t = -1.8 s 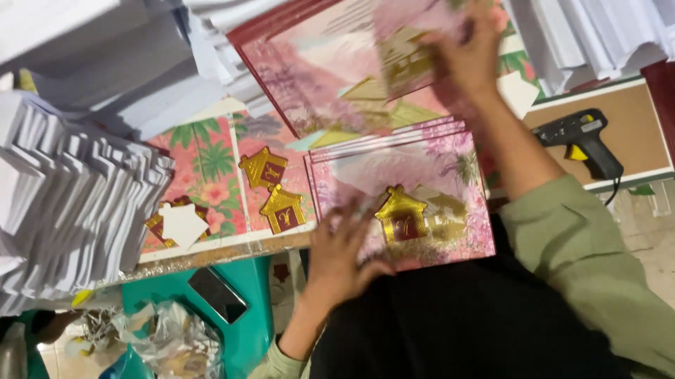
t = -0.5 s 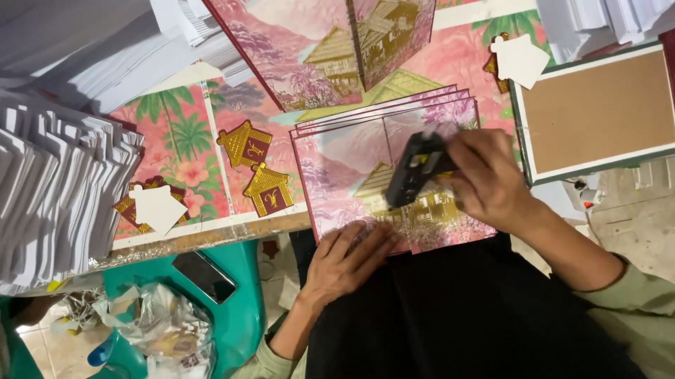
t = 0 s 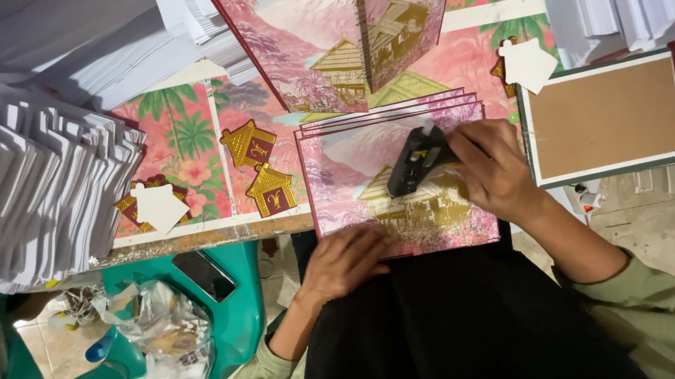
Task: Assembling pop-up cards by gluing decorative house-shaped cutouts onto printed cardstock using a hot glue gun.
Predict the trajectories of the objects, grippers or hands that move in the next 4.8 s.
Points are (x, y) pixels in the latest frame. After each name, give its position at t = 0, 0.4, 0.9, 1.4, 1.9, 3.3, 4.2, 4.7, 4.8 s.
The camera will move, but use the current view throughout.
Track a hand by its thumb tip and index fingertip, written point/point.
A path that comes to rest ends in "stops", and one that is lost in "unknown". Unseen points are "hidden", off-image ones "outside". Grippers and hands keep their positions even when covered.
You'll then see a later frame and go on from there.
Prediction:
black hot glue gun: (422, 158) (503, 93) (593, 113) (593, 113) (593, 113) (593, 113) (418, 186) (430, 158) (435, 144)
pink gatefold card: (343, 44) (343, 44) (343, 44) (343, 44) (343, 44) (399, 195) (405, 192) stops
gold house cutout: (271, 191) (272, 189) (327, 201) (415, 190) (404, 195) hidden hidden hidden hidden
left hand: (388, 261)/(385, 241) (291, 196)/(243, 183) (319, 206)/(294, 202) (386, 242)/(367, 182) (400, 261)/(401, 207) (322, 219)/(281, 186) (363, 221)/(302, 176) (347, 209)/(285, 171) (312, 188)/(248, 164)
right hand: (450, 162)/(446, 137) (505, 125)/(539, 88) (520, 156)/(548, 113) (439, 184)/(435, 165) (417, 196)/(411, 180) (490, 173)/(485, 170) (439, 187)/(438, 162) (452, 163)/(451, 141) (462, 152)/(467, 132)

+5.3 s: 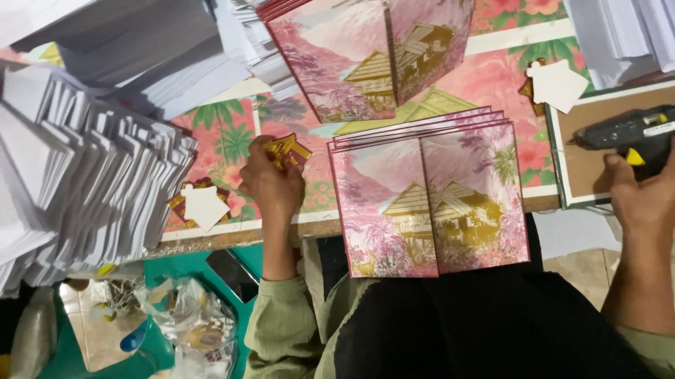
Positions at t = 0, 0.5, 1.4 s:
pink gatefold card: (428, 200) (428, 200) (416, 192)
gold house cutout: (288, 153) (274, 148) (424, 210)
left hand: (293, 170)/(272, 143) (277, 160)/(261, 140) (400, 264)/(406, 209)
right hand: (614, 154)/(664, 139) (579, 127)/(638, 91) (444, 206)/(442, 195)

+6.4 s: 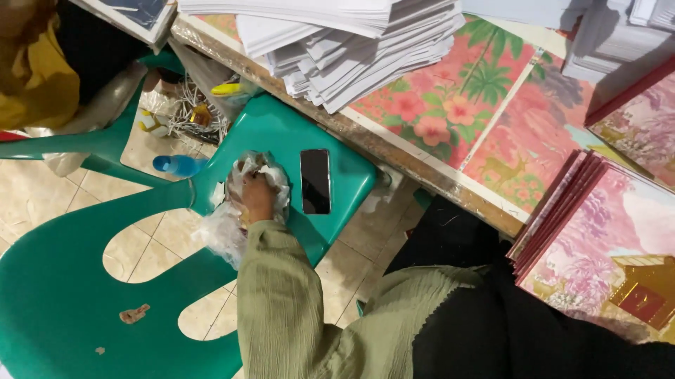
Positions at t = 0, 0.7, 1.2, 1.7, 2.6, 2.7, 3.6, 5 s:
pink gatefold card: (643, 121) (643, 121) (643, 121) (643, 121) outside outside (588, 250) (669, 267)
handful of gold and white house cutouts: hidden hidden (228, 170) (290, 156) hidden hidden (547, 128) (601, 130)
left hand: (277, 189)/(260, 178) (254, 171)/(248, 167) (226, 179)/(217, 179) (279, 172)/(268, 167) unknown

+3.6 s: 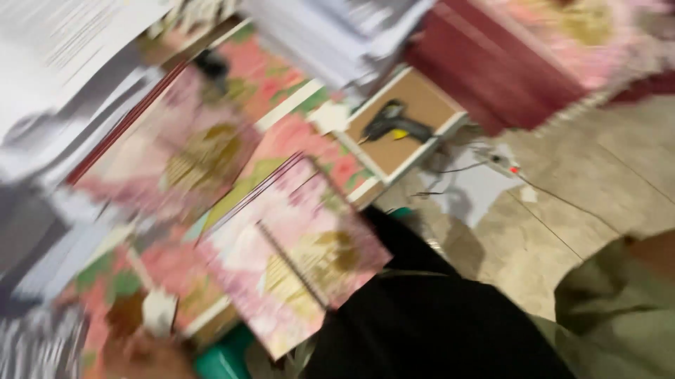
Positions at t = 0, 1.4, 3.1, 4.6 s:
black hot glue gun: (392, 121) (376, 140) (393, 130) (341, 143)
pink gatefold card: (295, 258) (287, 245) (274, 251) (274, 251)
handful of gold and white house cutouts: (143, 314) (119, 322) (125, 326) (127, 331)
left hand: (149, 336)/(131, 335) (300, 291)/(283, 280) (156, 335)/(160, 333) (159, 320)/(160, 331)
right hand: (523, 106)/(518, 82) (378, 169)/(383, 137) (402, 145)/(416, 139) (291, 203)/(289, 194)

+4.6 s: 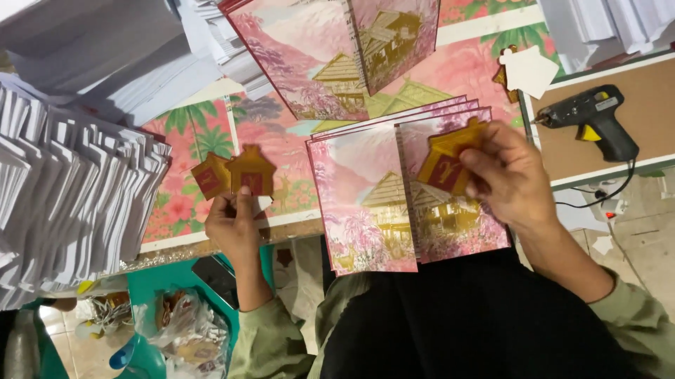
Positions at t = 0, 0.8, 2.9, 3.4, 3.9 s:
pink gatefold card: (409, 194) (404, 182) (347, 173) hidden hidden
pink gatefold card: (343, 51) (343, 51) hidden (441, 164) (430, 172)
gold house cutout: (451, 160) (410, 193) hidden hidden hidden
gold house cutout: (251, 174) (253, 169) (246, 163) (206, 183) (266, 220)
left hand: (247, 189)/(244, 199) (399, 246)/(383, 190) (255, 174)/(255, 178) (199, 200)/(193, 193) (272, 245)/(235, 202)
right hand: (464, 150)/(469, 139) (430, 188)/(428, 175) unknown

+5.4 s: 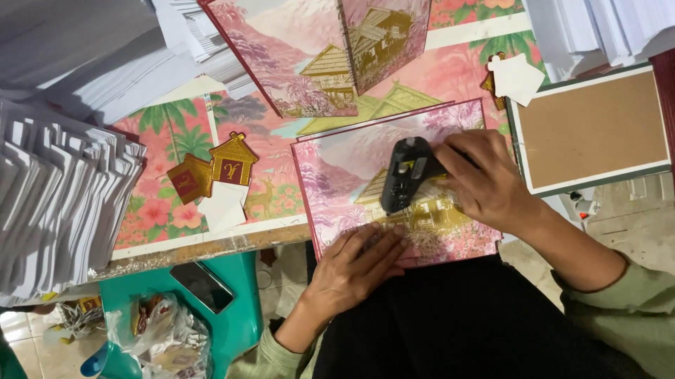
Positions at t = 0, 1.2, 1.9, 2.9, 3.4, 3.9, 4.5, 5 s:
black hot glue gun: (411, 172) (579, 128) (602, 122) (602, 122) (602, 122) (602, 122) (577, 130) (519, 156)
pink gatefold card: (395, 184) (400, 193) (393, 186) (398, 194) (399, 188) (400, 198) hidden hidden
pink gatefold card: (327, 47) (327, 47) (327, 47) (327, 47) (374, 47) (438, 47) (397, 206) (395, 200)
gold house cutout: (232, 161) (236, 157) (401, 188) (397, 193) (399, 194) (398, 198) hidden hidden
left hand: (406, 266)/(405, 241) (229, 172)/(218, 185) (390, 246)/(365, 189) (384, 247)/(393, 204) (385, 246)/(390, 203) (332, 244)/(298, 186) (336, 219)/(300, 181) (390, 276)/(393, 252)
right hand: (448, 168)/(439, 149) (570, 143)/(607, 114) (421, 181)/(418, 158) (429, 86)/(430, 73) unknown

